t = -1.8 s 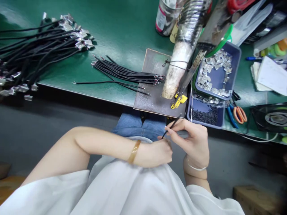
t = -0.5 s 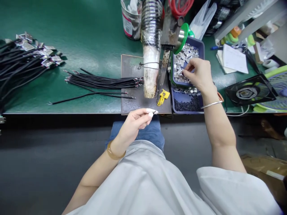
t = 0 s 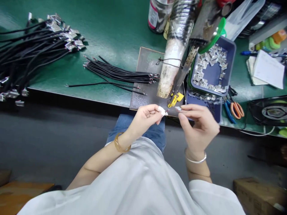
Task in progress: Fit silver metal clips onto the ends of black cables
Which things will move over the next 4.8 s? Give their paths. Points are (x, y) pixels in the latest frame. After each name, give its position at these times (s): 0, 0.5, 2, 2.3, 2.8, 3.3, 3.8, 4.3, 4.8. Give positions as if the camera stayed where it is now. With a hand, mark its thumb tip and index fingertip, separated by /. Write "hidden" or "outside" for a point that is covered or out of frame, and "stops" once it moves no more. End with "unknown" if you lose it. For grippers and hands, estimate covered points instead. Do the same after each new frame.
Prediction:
black cable: (150, 115) (151, 118) (153, 110) (152, 108) (151, 109) (151, 109) (152, 114) (149, 117) (150, 113)
silver metal clip: (178, 108) (169, 111) (170, 107) (169, 103) (169, 105) (169, 105) (172, 110) (169, 111) (169, 106)
thin silver solder wire: (201, 89) (187, 98) (189, 94) (188, 94) (190, 94) (191, 94) (188, 94) (187, 95) (190, 92)
left hand: (170, 114)/(165, 116) (172, 116)/(170, 117) (168, 109)/(168, 111) (167, 106)/(168, 108) (167, 107)/(169, 109) (167, 108)/(170, 110) (166, 113)/(169, 115) (165, 113)/(167, 115) (164, 107)/(166, 110)
right hand: (181, 112)/(183, 114) (173, 116)/(171, 114) (173, 113)/(174, 113) (172, 110)/(174, 109) (172, 110)/(174, 110) (171, 109)/(173, 110) (175, 111)/(178, 112) (171, 113)/(172, 114) (171, 112)/(172, 112)

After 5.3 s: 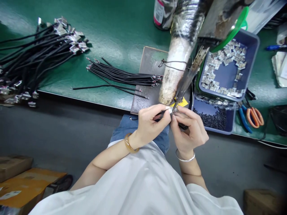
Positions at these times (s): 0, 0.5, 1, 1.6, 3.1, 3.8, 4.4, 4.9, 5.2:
black cable: (152, 118) (149, 120) (21, 47) hidden hidden hidden hidden hidden hidden
black cable: (107, 85) (107, 85) (107, 85) (107, 88) (152, 124) (150, 125) (149, 120) (152, 116) (153, 115)
silver metal clip: (174, 110) (171, 116) (60, 33) hidden hidden hidden hidden hidden hidden
silver metal clip: hidden hidden hidden hidden (174, 119) (171, 119) (171, 118) (172, 112) (173, 110)
thin silver solder wire: (193, 97) hidden hidden hidden hidden (188, 106) (187, 106) (194, 101) (194, 99)
left hand: (169, 111)/(171, 115) (165, 115)/(166, 120) (61, 36)/(65, 33) (131, 90)/(133, 94) (180, 127)/(171, 131) (177, 129)/(165, 135) (172, 122)/(168, 123) (171, 113)/(170, 117) (170, 111)/(169, 117)

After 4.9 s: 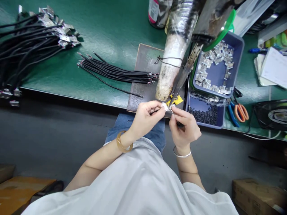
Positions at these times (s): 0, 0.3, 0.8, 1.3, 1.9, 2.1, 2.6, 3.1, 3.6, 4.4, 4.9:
black cable: (149, 113) (149, 112) (148, 116) (148, 112) (148, 114) (148, 115) (148, 115) (148, 115) (148, 116) (145, 119) (146, 132)
silver metal clip: (168, 108) (169, 107) (171, 110) (169, 108) (170, 108) (170, 107) (169, 108) (170, 109) (169, 109) (171, 116) (171, 144)
thin silver solder wire: (189, 97) (188, 96) (184, 96) (186, 94) (187, 93) (185, 92) (187, 93) hidden hidden (183, 99) (195, 93)
left hand: (168, 109)/(167, 113) (166, 108)/(166, 113) (166, 112)/(168, 117) (165, 108)/(169, 111) (166, 109)/(168, 112) (165, 109)/(169, 110) (164, 110)/(168, 111) (165, 109)/(170, 110) (164, 111)/(169, 111) (165, 117)/(164, 118) (163, 142)/(166, 143)
right hand: (170, 116)/(171, 118) (169, 115)/(170, 116) (171, 116)/(172, 117) (170, 112)/(171, 114) (170, 114)/(172, 115) (170, 112)/(171, 113) (169, 114)/(171, 117) (169, 112)/(170, 115) (169, 113)/(169, 116) (178, 121)/(178, 120) (189, 123)/(188, 125)

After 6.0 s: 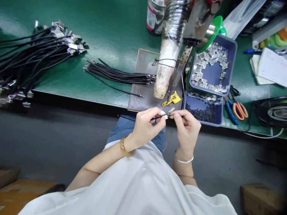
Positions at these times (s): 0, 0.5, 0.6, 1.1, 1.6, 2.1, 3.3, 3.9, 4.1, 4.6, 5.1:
black cable: (146, 119) (143, 122) (142, 122) (142, 116) (147, 114) (147, 112) (165, 128) (141, 120) (142, 124) (128, 122) (128, 122)
thin silver solder wire: (183, 96) (182, 96) (182, 96) (182, 97) (180, 93) (183, 93) hidden (209, 102) (225, 71) hidden hidden
left hand: (163, 117)/(163, 119) (164, 119)/(165, 123) (165, 120)/(167, 124) (164, 113)/(166, 116) (161, 108)/(166, 109) (162, 107)/(165, 110) (165, 154)/(167, 155) (152, 118)/(151, 121) (158, 124)/(154, 126) (134, 111)/(137, 110) (138, 115)/(140, 114)
right hand: (174, 113)/(171, 116) (172, 114)/(170, 120) (173, 113)/(171, 117) (188, 116)/(191, 110) (170, 111)/(171, 113) (169, 112)/(169, 113) (163, 131)/(167, 137) (191, 124)/(188, 116) (219, 91)/(224, 90) unknown

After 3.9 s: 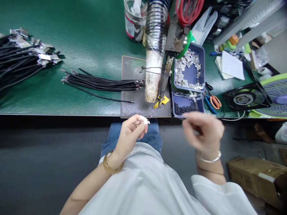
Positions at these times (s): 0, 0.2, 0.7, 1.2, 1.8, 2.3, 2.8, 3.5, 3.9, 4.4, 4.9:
black cable: (138, 125) (138, 129) (124, 130) (125, 130) (138, 125) (144, 122) (143, 125) (138, 127) (142, 122) (142, 118) (142, 114)
silver metal clip: hidden hidden hidden (193, 75) (200, 71) (207, 85) (161, 114) (159, 115) (164, 114) (159, 111) (159, 108)
thin silver solder wire: (194, 100) (200, 72) hidden hidden hidden (196, 75) (168, 94) (169, 96) (173, 99) (173, 97) (172, 95)
left hand: (148, 121)/(147, 125) (154, 126)/(150, 128) (129, 119)/(131, 117) (134, 121)/(135, 120) (155, 125)/(155, 125) (159, 119)/(157, 121) (161, 119)/(160, 120) (161, 120)/(160, 124) (162, 118)/(158, 120) (158, 113)/(158, 116) (157, 111)/(157, 114)
right hand: (183, 121)/(180, 115) (199, 89)/(203, 88) unknown

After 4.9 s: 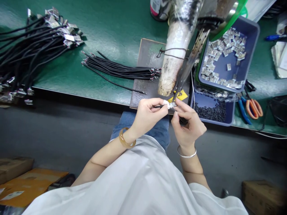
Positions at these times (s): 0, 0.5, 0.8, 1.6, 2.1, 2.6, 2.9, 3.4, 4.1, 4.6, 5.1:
black cable: (151, 108) (151, 106) (150, 108) (151, 106) (151, 108) (150, 111) (151, 109) (150, 109) (148, 119) (148, 112) (150, 108)
silver metal clip: (173, 105) (173, 102) (172, 104) (173, 102) (172, 104) (173, 106) (173, 103) (173, 106) (175, 112) (173, 110) (170, 103)
thin silver solder wire: (193, 90) (193, 87) (194, 88) (192, 87) (194, 88) (192, 87) (190, 87) (192, 87) (190, 96) (197, 91) (191, 89)
left hand: (169, 107)/(169, 111) (170, 104)/(171, 108) (168, 106)/(170, 108) (169, 103)/(171, 108) (168, 106)/(170, 110) (168, 108)/(172, 109) (168, 106)/(172, 106) (168, 108)/(171, 109) (170, 118)/(167, 120) (169, 110)/(169, 111) (168, 103)/(171, 106)
right hand: (173, 114)/(175, 115) (174, 111)/(174, 112) (173, 112)/(174, 114) (174, 109)/(174, 109) (173, 112)/(174, 114) (173, 112)/(174, 112) (173, 109)/(173, 109) (177, 112)/(178, 112) (172, 118)/(172, 116) (204, 116)/(217, 112) (173, 109)/(175, 109)

